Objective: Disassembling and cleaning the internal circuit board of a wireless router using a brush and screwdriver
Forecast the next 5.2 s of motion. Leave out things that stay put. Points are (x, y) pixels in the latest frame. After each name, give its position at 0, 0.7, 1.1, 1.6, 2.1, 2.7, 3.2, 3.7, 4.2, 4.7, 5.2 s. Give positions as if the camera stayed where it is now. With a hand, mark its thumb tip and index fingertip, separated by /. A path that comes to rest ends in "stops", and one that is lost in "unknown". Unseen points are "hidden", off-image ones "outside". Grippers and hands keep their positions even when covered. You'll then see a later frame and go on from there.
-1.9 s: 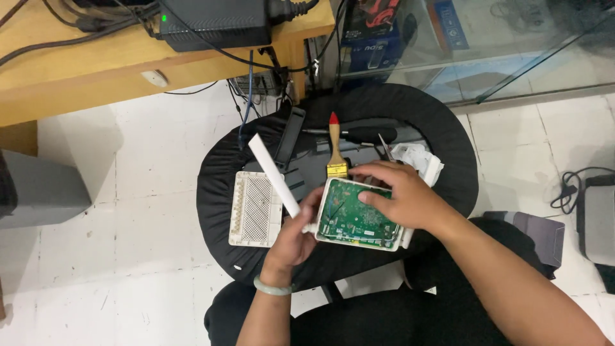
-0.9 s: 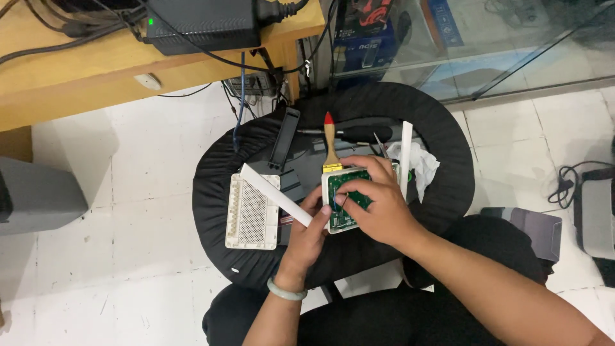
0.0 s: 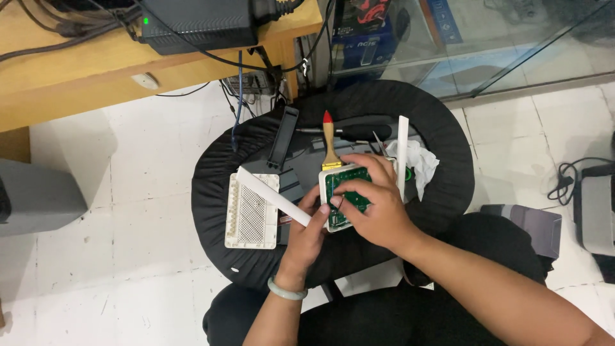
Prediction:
white wireless router with exposed green circuit board: (356, 196) (359, 198) (358, 198) (357, 197) (356, 197) (345, 182) (350, 183) (352, 186) (335, 180) (349, 183) (355, 187)
left hand: (325, 205)/(325, 182) (330, 207)/(330, 183) (327, 207)/(326, 183) (328, 206)/(327, 181) (330, 206)/(328, 180) (324, 204)/(324, 180) (329, 206)/(330, 182) (329, 205)/(332, 181) (305, 203)/(304, 181) (323, 208)/(318, 183) (331, 209)/(325, 183)
right hand: (332, 196)/(336, 193) (340, 187)/(345, 185) (340, 188)/(345, 184) (335, 192)/(338, 180) (332, 194)/(336, 187) (329, 200)/(338, 198) (338, 202)/(341, 200) (342, 190)/(347, 189) (372, 163)/(373, 156) (333, 196)/(337, 180) (338, 194)/(331, 192)

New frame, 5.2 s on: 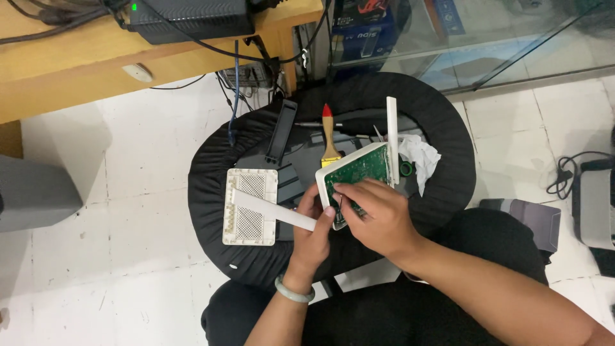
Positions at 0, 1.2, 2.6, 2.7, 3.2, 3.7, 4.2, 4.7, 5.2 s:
white wireless router with exposed green circuit board: (356, 183) (376, 217) (389, 222) (390, 222) (397, 227) stops
left hand: (331, 205)/(325, 179) (328, 250)/(338, 216) (340, 248)/(352, 220) (341, 248)/(352, 220) (349, 251)/(360, 223) (351, 258)/(361, 226) stops
right hand: (339, 191)/(331, 188) (348, 241)/(359, 230) (386, 242)/(389, 234) (387, 244)/(394, 236) (388, 241)/(399, 237) (389, 228)/(392, 235) (392, 228)/(396, 236) (394, 235)/(397, 245) (385, 227)/(392, 235)

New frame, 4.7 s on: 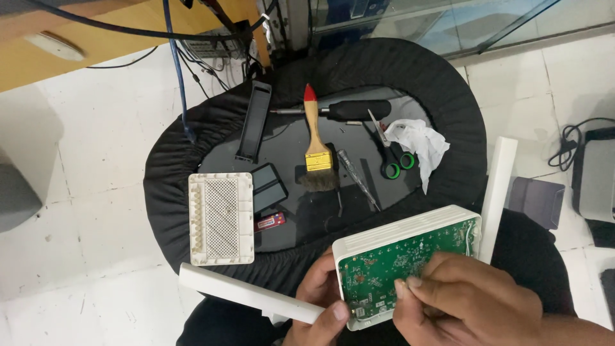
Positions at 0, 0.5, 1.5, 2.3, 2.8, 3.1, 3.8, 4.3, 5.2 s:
left hand: (341, 308)/(353, 257) (343, 309)/(355, 258) (338, 302)/(351, 256) (335, 295)/(349, 250) (335, 297)/(347, 251) (336, 301)/(350, 253) (337, 300)/(352, 253) (340, 297)/(352, 251) (342, 295)/(354, 252)
right hand: (399, 270)/(403, 284) (389, 268)/(399, 281) (435, 290)/(408, 290) (439, 297)/(421, 291) (435, 293)/(419, 292) (438, 293)/(425, 294) (419, 281)/(422, 284) (411, 266)/(434, 276) (409, 254)/(437, 270)

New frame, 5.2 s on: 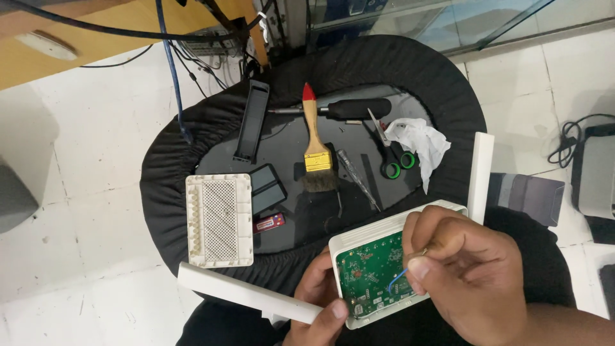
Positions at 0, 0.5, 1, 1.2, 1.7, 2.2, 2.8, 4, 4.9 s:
white wireless router with exposed green circuit board: (401, 263) (399, 263) (395, 262) (395, 262) (390, 259) (381, 252) (379, 249) (369, 235) (368, 227)
left hand: (341, 301)/(353, 255) (340, 300)/(348, 252) (334, 303)/(347, 255) (334, 300)/(347, 253) (332, 299)/(346, 253) (321, 292)/(332, 242) (327, 295)/(336, 244) (338, 292)/(338, 243) (347, 283)/(348, 232)
right hand: (409, 259)/(437, 276) (416, 260)/(430, 269) (401, 281)/(405, 270) (399, 284)/(437, 246) (391, 273)/(410, 239) (400, 258)/(411, 233) (352, 277)/(347, 266) (349, 276)/(346, 259) (354, 276)/(352, 261)

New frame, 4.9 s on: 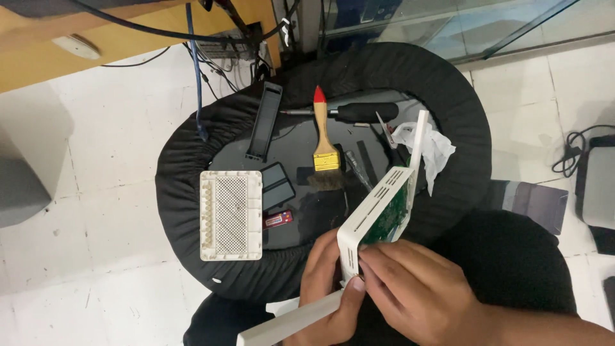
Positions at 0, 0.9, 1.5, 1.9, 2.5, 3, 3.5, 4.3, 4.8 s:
white wireless router with exposed green circuit board: (378, 223) (373, 202) (363, 193) (360, 191) (358, 189) (365, 198) (345, 175) (329, 170) (338, 166)
left hand: (357, 274)/(358, 228) (346, 242)/(343, 207) (339, 233)/(332, 198) (341, 232)/(332, 197) (344, 228)/(335, 196) (336, 230)/(334, 196) (286, 198)/(280, 167) (276, 193)/(246, 174) (289, 197)/(290, 187)
right hand: (364, 269)/(362, 255) (352, 233)/(353, 219) (341, 209)/(341, 203) (345, 207)/(340, 199) (350, 208)/(342, 198) (394, 170)/(387, 165) (395, 133)/(390, 124) (377, 135)/(377, 123) (387, 133)/(386, 121)

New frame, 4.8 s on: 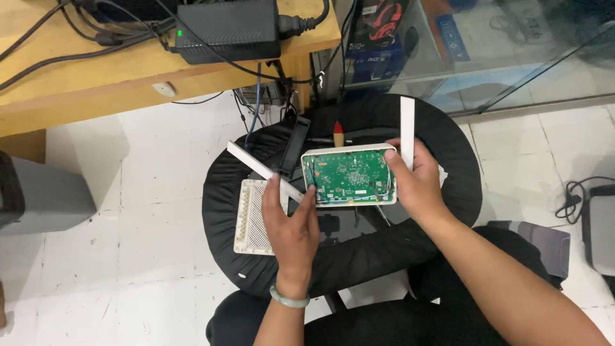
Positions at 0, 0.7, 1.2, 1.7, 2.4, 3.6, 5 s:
white wireless router with exposed green circuit board: (350, 177) (355, 182) (353, 179) (354, 172) (335, 183) (327, 184) (338, 214)
left hand: (311, 197)/(313, 187) (321, 199)/(318, 194) (309, 206)/(309, 208) (286, 205)/(272, 202) (340, 212)/(329, 194) (339, 203)/(328, 192) (321, 200)/(316, 199)
right hand: (389, 155)/(388, 147) (390, 159)/(391, 150) (391, 154)/(391, 149) (397, 150)/(396, 144) (371, 162)/(374, 146) (337, 219)/(339, 208) (357, 189)/(351, 188)

